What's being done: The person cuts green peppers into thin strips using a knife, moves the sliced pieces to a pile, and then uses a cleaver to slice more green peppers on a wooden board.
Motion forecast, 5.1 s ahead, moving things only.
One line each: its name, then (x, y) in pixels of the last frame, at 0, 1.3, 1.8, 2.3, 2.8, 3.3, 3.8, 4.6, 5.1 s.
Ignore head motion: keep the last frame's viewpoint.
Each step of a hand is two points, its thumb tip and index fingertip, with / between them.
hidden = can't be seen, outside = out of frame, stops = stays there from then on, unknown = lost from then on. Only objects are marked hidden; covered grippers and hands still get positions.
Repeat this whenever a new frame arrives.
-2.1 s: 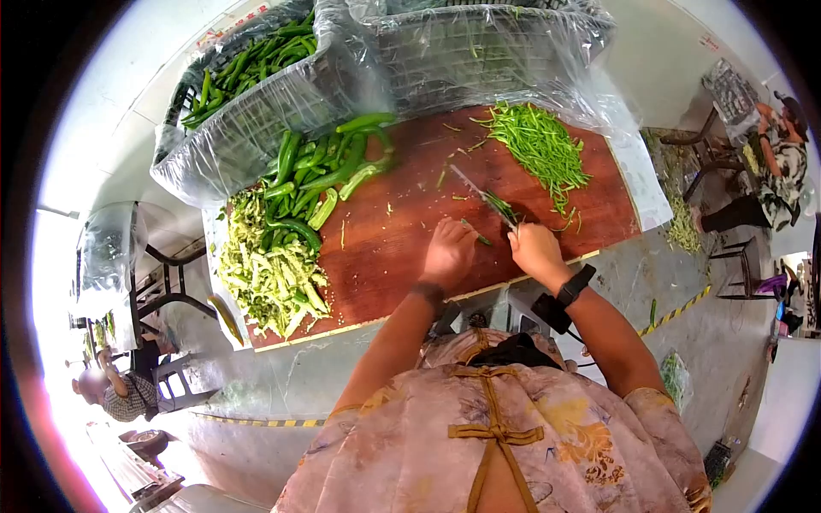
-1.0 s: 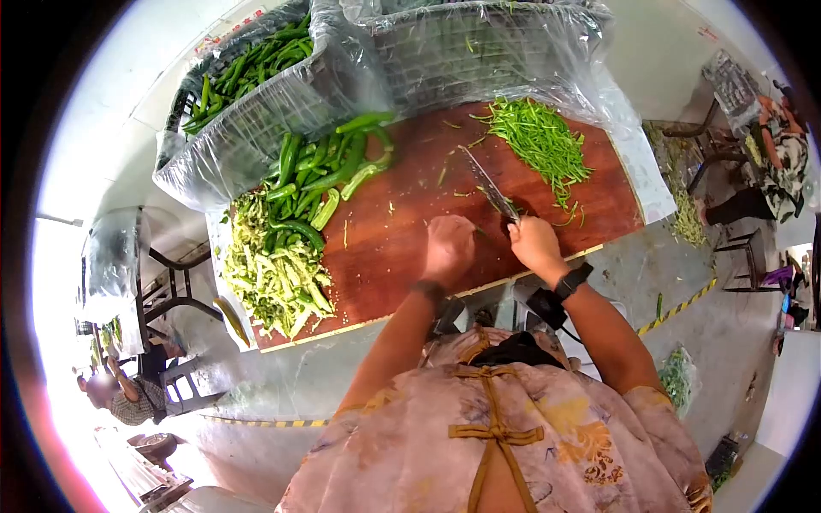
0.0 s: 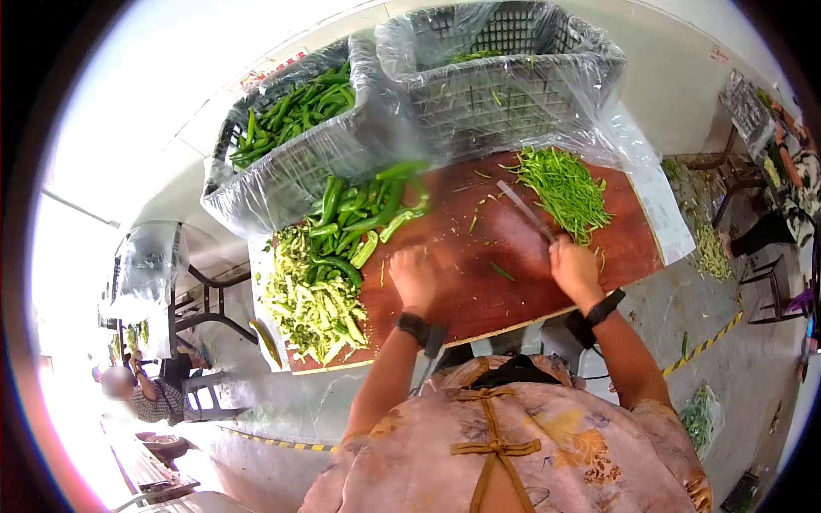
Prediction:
steel cleaver: (527, 213) (489, 226) (528, 240) (530, 264) (525, 280) (511, 270) (524, 278) (508, 269) (520, 267)
green pepper piece: hidden (431, 233) (481, 256) (517, 277) (522, 288) (521, 278) (525, 283) (520, 275) (520, 279)
left hand: (423, 256)/(422, 246) (432, 238)/(429, 224) (464, 252)/(472, 239) (508, 280)/(513, 268) (516, 287)/(517, 284) (514, 288)/(520, 281) (514, 286)/(519, 281) (514, 285)/(521, 275) (506, 289)/(512, 277)
right hand: (552, 245)/(561, 247) (511, 246)/(518, 251) (550, 273)/(555, 270) (557, 295)/(562, 291) (555, 308)/(561, 305) (545, 294)/(550, 295) (554, 306)/(562, 307) (541, 294)/(545, 295) (539, 289)/(545, 291)

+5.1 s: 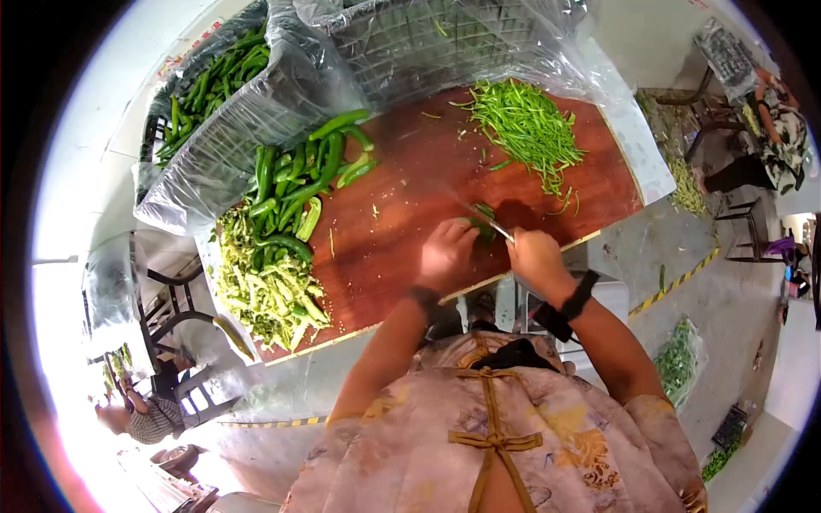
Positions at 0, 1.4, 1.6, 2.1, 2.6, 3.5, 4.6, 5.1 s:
steel cleaver: (484, 217) (478, 214) (485, 237) (471, 229) (466, 197) (471, 228) (477, 232) (470, 234)
green pepper piece: (485, 231) (482, 233) (477, 231) (478, 230) (477, 233) (475, 228) (467, 232) (468, 231)
left hand: (470, 243)/(476, 229) (467, 240)/(473, 229) (466, 242)/(472, 234) (469, 245)/(478, 233) (467, 240)/(474, 230) (458, 241)/(467, 233) (449, 226)/(451, 220) (453, 236)/(457, 232)
right hand: (508, 240)/(515, 241) (503, 236)/(509, 233) (520, 265)/(527, 262) (511, 260)/(515, 257) (495, 226)/(503, 224) (504, 250)/(510, 250) (503, 253)/(509, 249) (508, 263)/(517, 261)

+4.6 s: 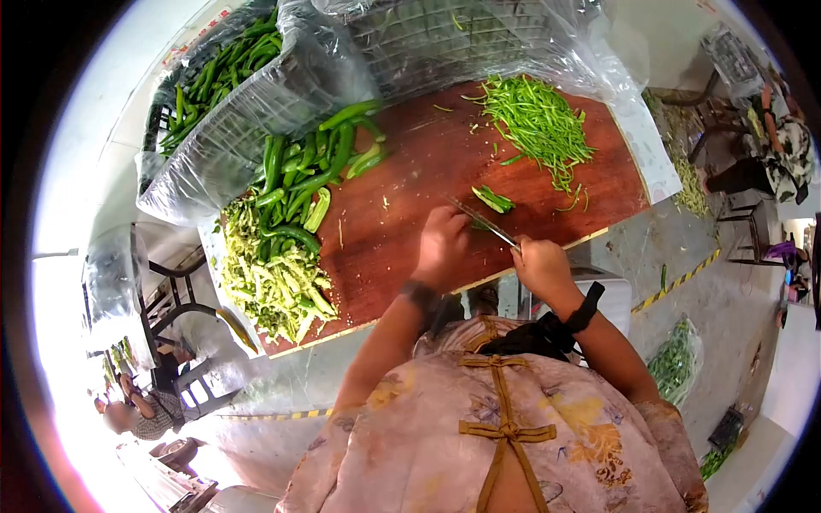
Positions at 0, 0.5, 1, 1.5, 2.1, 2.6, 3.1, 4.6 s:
steel cleaver: (489, 226) (481, 227) (458, 211) (464, 211) (468, 186) (472, 224) (473, 217) (466, 218)
right hand: (514, 248)/(519, 243) (519, 257)/(527, 255) (494, 237)/(502, 239) (500, 239)/(505, 242) (496, 218)/(505, 224) (512, 251)/(520, 252) (514, 243)/(525, 241) (504, 248)/(513, 249)

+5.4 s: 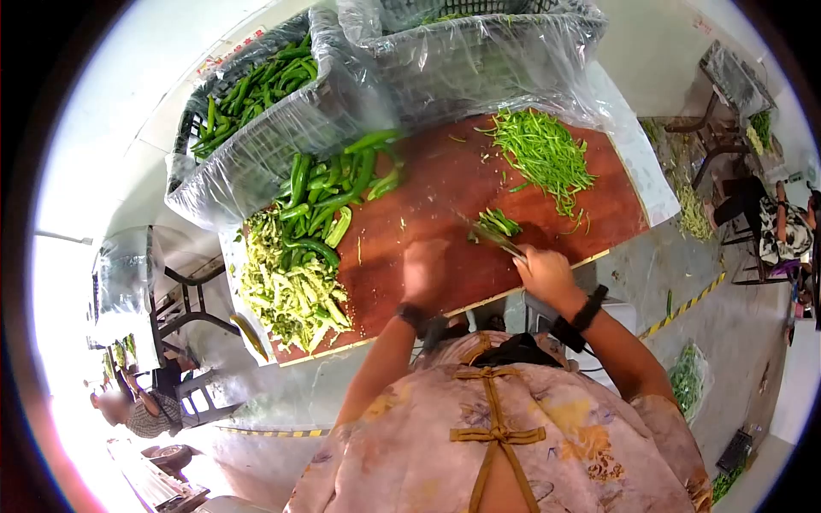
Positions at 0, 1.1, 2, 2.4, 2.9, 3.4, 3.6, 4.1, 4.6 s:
steel cleaver: (491, 236) (511, 123) (520, 239) (521, 239) (519, 239) (520, 241) (519, 239) (499, 240) (494, 236)
bunch of green pepper strips: (496, 224) (524, 133) hidden hidden hidden hidden hidden hidden hidden
halved green pepper piece: (337, 227) (337, 227) (339, 222) (412, 203) (471, 236) (463, 248) (459, 250) (498, 244) (496, 240)
left hand: (440, 248)/(446, 241) (420, 251)/(423, 243) (354, 231)/(336, 211) (424, 207)/(395, 172) (453, 236)/(457, 216) (461, 241)/(461, 225) (447, 249)/(450, 236) (490, 251)/(495, 241) (485, 250)/(497, 238)
right hand: (517, 261)/(523, 250) (529, 147)/(535, 147) (543, 268)/(545, 260) (542, 267)/(544, 258) (543, 268)/(545, 258) (541, 269)/(544, 258) (541, 269)/(545, 259) (531, 268)/(535, 259) (528, 264)/(536, 262)

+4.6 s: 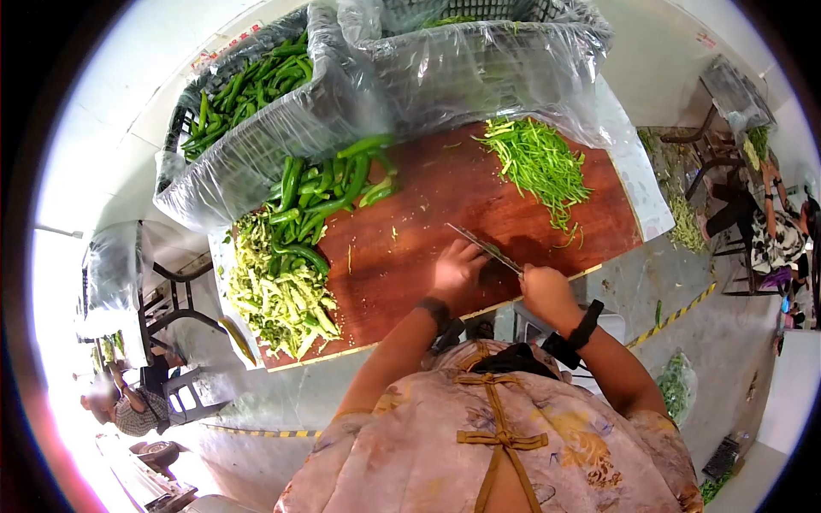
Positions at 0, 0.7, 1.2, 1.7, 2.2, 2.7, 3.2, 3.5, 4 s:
steel cleaver: (488, 249) (476, 225) (489, 249) (475, 226) (485, 250) (481, 227) (484, 250) (474, 242) (485, 225)
right hand: (520, 278)/(529, 277) (506, 251)/(514, 254) (522, 279)/(529, 278) (505, 254)/(511, 253) (518, 279)/(526, 277) (507, 257)/(514, 259) (516, 280)/(524, 280) (507, 272)/(514, 272) (512, 257)/(519, 261)

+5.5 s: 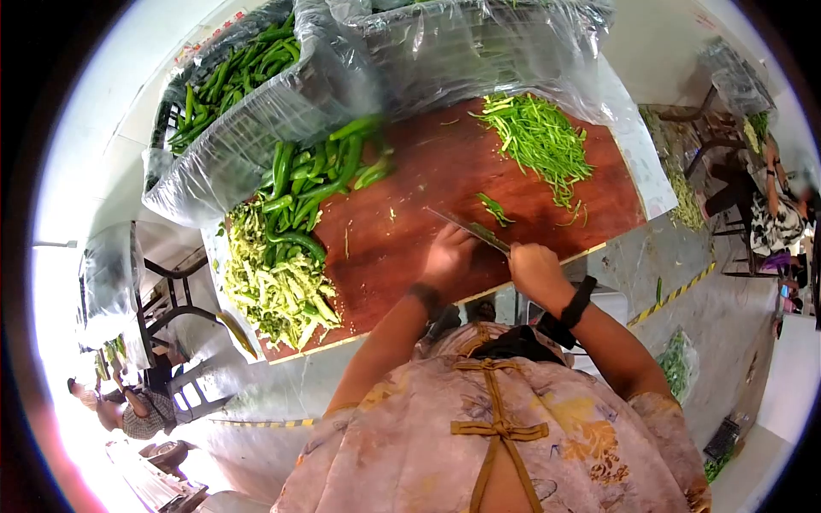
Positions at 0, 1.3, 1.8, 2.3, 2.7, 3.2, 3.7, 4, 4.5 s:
steel cleaver: (473, 231) (480, 223) (468, 231) (476, 216) (462, 229) (470, 231) (449, 225) (460, 207) (449, 224)
left hand: (470, 243)/(483, 231) (467, 247)/(473, 235) (466, 246)/(477, 234) (468, 245)/(476, 235) (465, 243)/(475, 231) (464, 244)/(469, 236) stops
right hand: (512, 256)/(518, 258) (500, 239)/(507, 240) (503, 257)/(511, 259) (498, 237)/(507, 239) (499, 252)/(507, 255) (497, 249)/(504, 248) (489, 250)/(495, 251) (490, 231)/(498, 234) (483, 248)/(492, 250)

